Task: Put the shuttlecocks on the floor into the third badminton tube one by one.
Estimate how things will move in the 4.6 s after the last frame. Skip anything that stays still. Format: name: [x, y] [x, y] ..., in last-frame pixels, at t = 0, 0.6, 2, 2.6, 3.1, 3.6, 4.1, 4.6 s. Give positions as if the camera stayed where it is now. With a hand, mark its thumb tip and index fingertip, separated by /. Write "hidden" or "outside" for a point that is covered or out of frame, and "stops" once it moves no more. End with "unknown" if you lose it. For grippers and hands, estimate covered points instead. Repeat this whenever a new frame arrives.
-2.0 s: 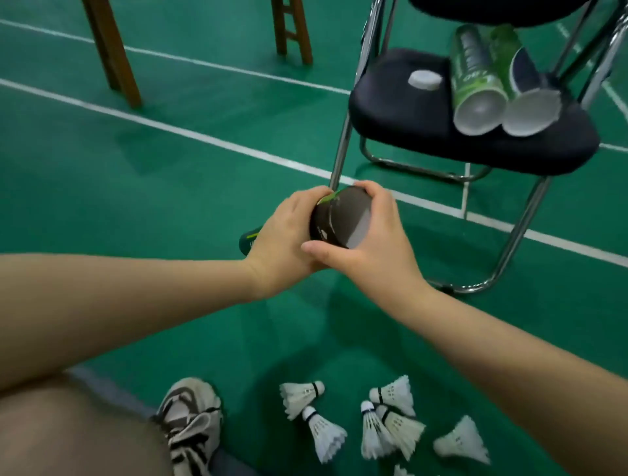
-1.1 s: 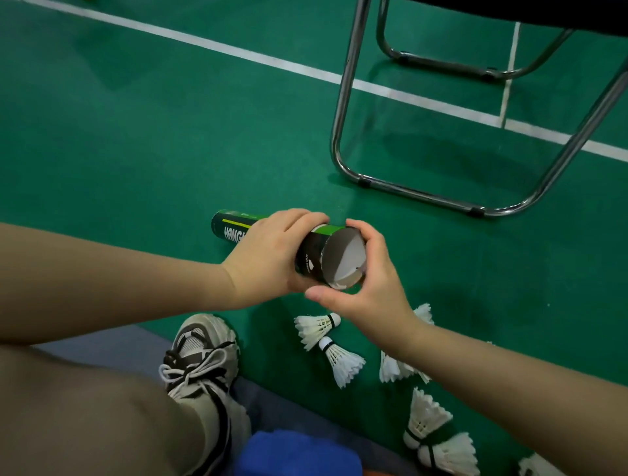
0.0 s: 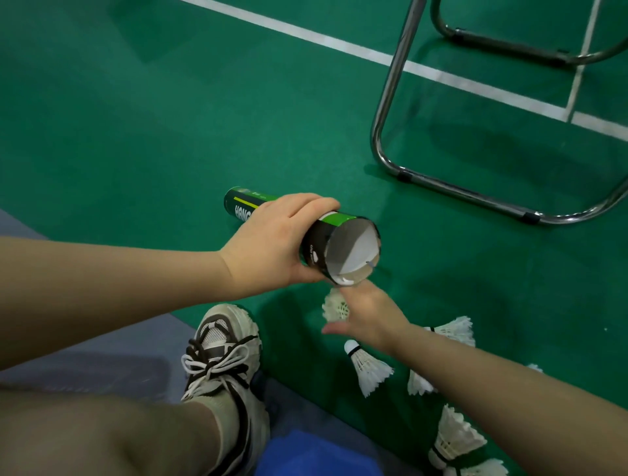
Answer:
black HANGYU shuttlecock tube: [302, 231] [331, 228] [359, 234] [361, 241] [365, 257] [401, 245] [414, 247] [418, 249]
white feather shuttlecock: [336, 307] [474, 249] hidden hidden hidden hidden hidden hidden
white feather shuttlecock: [369, 368] [369, 368] [369, 358] [408, 324] [475, 331] [627, 315] hidden hidden
left hand: [333, 267]/[336, 204] [381, 267]/[368, 194] [408, 277]/[399, 211] [414, 288]/[408, 227] [406, 314]/[422, 252] [461, 294]/[468, 231] [488, 283]/[494, 231] [488, 294]/[492, 238]
right hand: [321, 325]/[326, 272] [404, 235]/[436, 201] [365, 377]/[380, 341] [395, 336]/[414, 313] [444, 336]/[469, 307] [591, 302]/[617, 266] [513, 287]/[524, 249] [573, 284]/[559, 268]

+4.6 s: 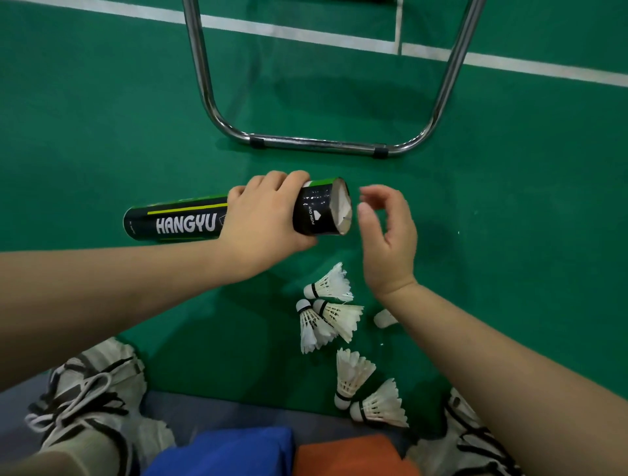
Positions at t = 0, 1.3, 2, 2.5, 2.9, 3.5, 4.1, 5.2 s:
black HANGYU shuttlecock tube: [237, 214] [237, 213] [233, 210] [231, 211] [237, 212] [240, 225] [241, 233] [225, 234]
white feather shuttlecock: [331, 285] [329, 282] [330, 254] [385, 184] [349, 197] hidden hidden hidden
white feather shuttlecock: [341, 317] [341, 317] [341, 317] [341, 317] [341, 317] [341, 317] [348, 280] [338, 228]
left hand: [316, 237]/[307, 182] [316, 235]/[305, 181] [314, 229]/[301, 174] [313, 229]/[301, 175] [318, 230]/[307, 175] [321, 252]/[314, 197] [322, 263]/[319, 209] [311, 259]/[305, 206]
right hand: [362, 204]/[356, 192] [331, 286]/[334, 251] [344, 246]/[339, 251] [390, 190]/[377, 178] [370, 175]/[382, 159] [379, 214]/[379, 222] [344, 295]/[355, 266] [313, 266]/[307, 248]

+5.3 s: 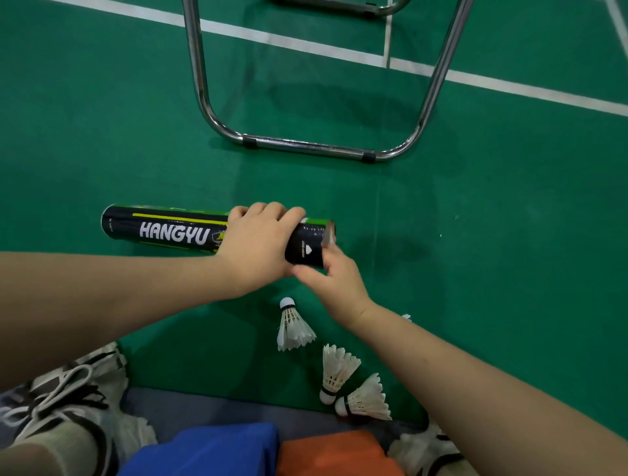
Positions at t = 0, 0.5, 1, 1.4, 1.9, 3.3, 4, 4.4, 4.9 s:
white feather shuttlecock: [293, 327] [293, 327] [288, 315] [314, 275] [379, 240] hidden hidden hidden hidden
white feather shuttlecock: [405, 318] [405, 318] [405, 318] [405, 318] [405, 318] [405, 318] [386, 310] [363, 213] [358, 232]
left hand: [297, 263]/[300, 213] [301, 265]/[297, 215] [302, 255]/[296, 203] [303, 250]/[293, 198] [304, 256]/[297, 201] [304, 264]/[298, 209] [311, 270]/[307, 217] [310, 255]/[302, 200] [316, 252]/[308, 197]
right hand: [288, 266]/[286, 254] [299, 273]/[325, 251] [272, 329]/[298, 305] [304, 282]/[318, 260] [384, 230]/[374, 219] [350, 236]/[362, 227] [383, 318]/[388, 293] [357, 201]/[364, 193] [338, 218]/[337, 194]

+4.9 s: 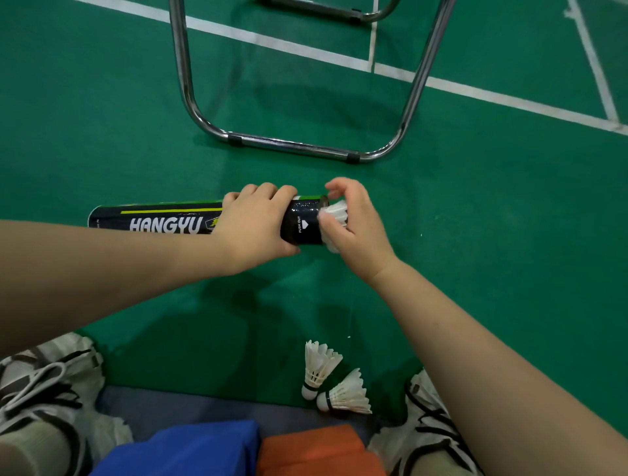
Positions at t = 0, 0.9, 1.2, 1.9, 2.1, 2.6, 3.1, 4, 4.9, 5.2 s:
black HANGYU shuttlecock tube: [208, 222] [210, 218] [213, 221] [214, 225] [215, 226] [212, 219] [207, 220] [220, 233] [219, 252] [219, 250]
white feather shuttlecock: [318, 367] [318, 367] [318, 367] [315, 375] [320, 333] [363, 213] [322, 218] hidden hidden hidden
white feather shuttlecock: [346, 395] [346, 395] [346, 395] [346, 395] [346, 395] [346, 395] [346, 395] [346, 395] [348, 405] [345, 347]
left hand: [300, 249]/[293, 194] [301, 244]/[294, 193] [305, 255]/[295, 195] [305, 256]/[295, 198] [305, 258]/[297, 200] [306, 248]/[296, 192] [303, 249]/[294, 192] [309, 274]/[306, 217] [306, 304]/[307, 249] [307, 300]/[307, 245]
right hand: [321, 214]/[320, 191] [304, 214]/[307, 211] [309, 319]/[317, 312] [301, 370]/[310, 350] [314, 326]/[319, 325] [379, 205]/[378, 212] [315, 189]/[296, 214] [348, 252]/[343, 272] [344, 383]/[344, 362] [341, 315]/[338, 319]

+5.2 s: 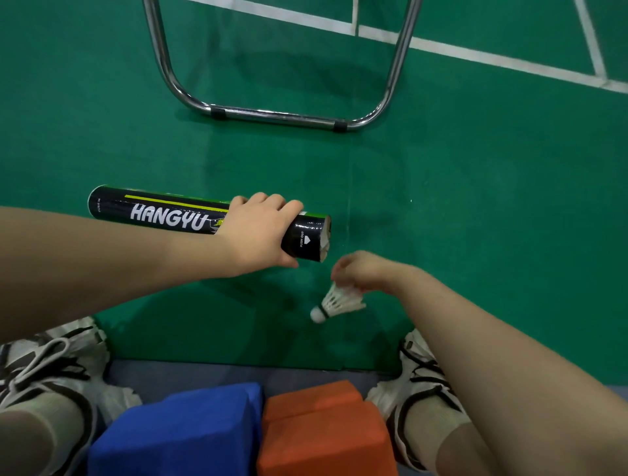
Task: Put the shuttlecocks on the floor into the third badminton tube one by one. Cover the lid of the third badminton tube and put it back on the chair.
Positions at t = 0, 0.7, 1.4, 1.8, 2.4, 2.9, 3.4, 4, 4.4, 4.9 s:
black HANGYU shuttlecock tube: [210, 220] [210, 202] [208, 190] [205, 198] [280, 29] outside outside outside outside outside
white feather shuttlecock: [339, 301] [333, 197] hidden hidden hidden hidden hidden hidden hidden hidden
left hand: [300, 264]/[298, 211] [307, 232]/[296, 176] [306, 208]/[288, 155] [304, 220]/[289, 164] [316, 67]/[285, 20] outside outside outside outside outside
right hand: [336, 279]/[332, 282] [326, 176]/[328, 172] [286, 174]/[284, 176] [276, 181]/[282, 189] outside/[307, 14] outside unknown

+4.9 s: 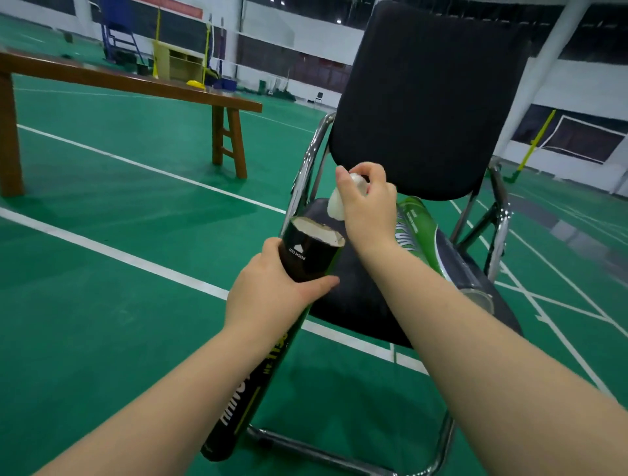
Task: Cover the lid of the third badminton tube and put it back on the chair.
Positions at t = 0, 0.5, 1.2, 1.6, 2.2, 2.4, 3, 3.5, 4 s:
black HANGYU shuttlecock tube: [270, 334] [299, 404] [298, 474] outside [277, 441] [299, 429] [411, 211] [400, 251] [385, 254]
white tube lid: [345, 196] [359, 270] [377, 343] [363, 356] [365, 329] [369, 324] [540, 288] [377, 288] [357, 309]
left hand: [338, 272]/[296, 250] [384, 357]/[336, 318] [399, 449]/[372, 368] [381, 470]/[353, 381] [376, 426]/[346, 347] [393, 436]/[352, 346] [372, 259]/[363, 140] [365, 270]/[370, 214] [375, 249]/[368, 238]
right hand: [338, 167]/[349, 170] [353, 296]/[387, 304] [338, 364]/[330, 309] [332, 394]/[299, 297] [298, 394]/[325, 227] [306, 371]/[342, 254] [540, 275]/[619, 239] [370, 294]/[407, 250] [349, 312]/[371, 282]

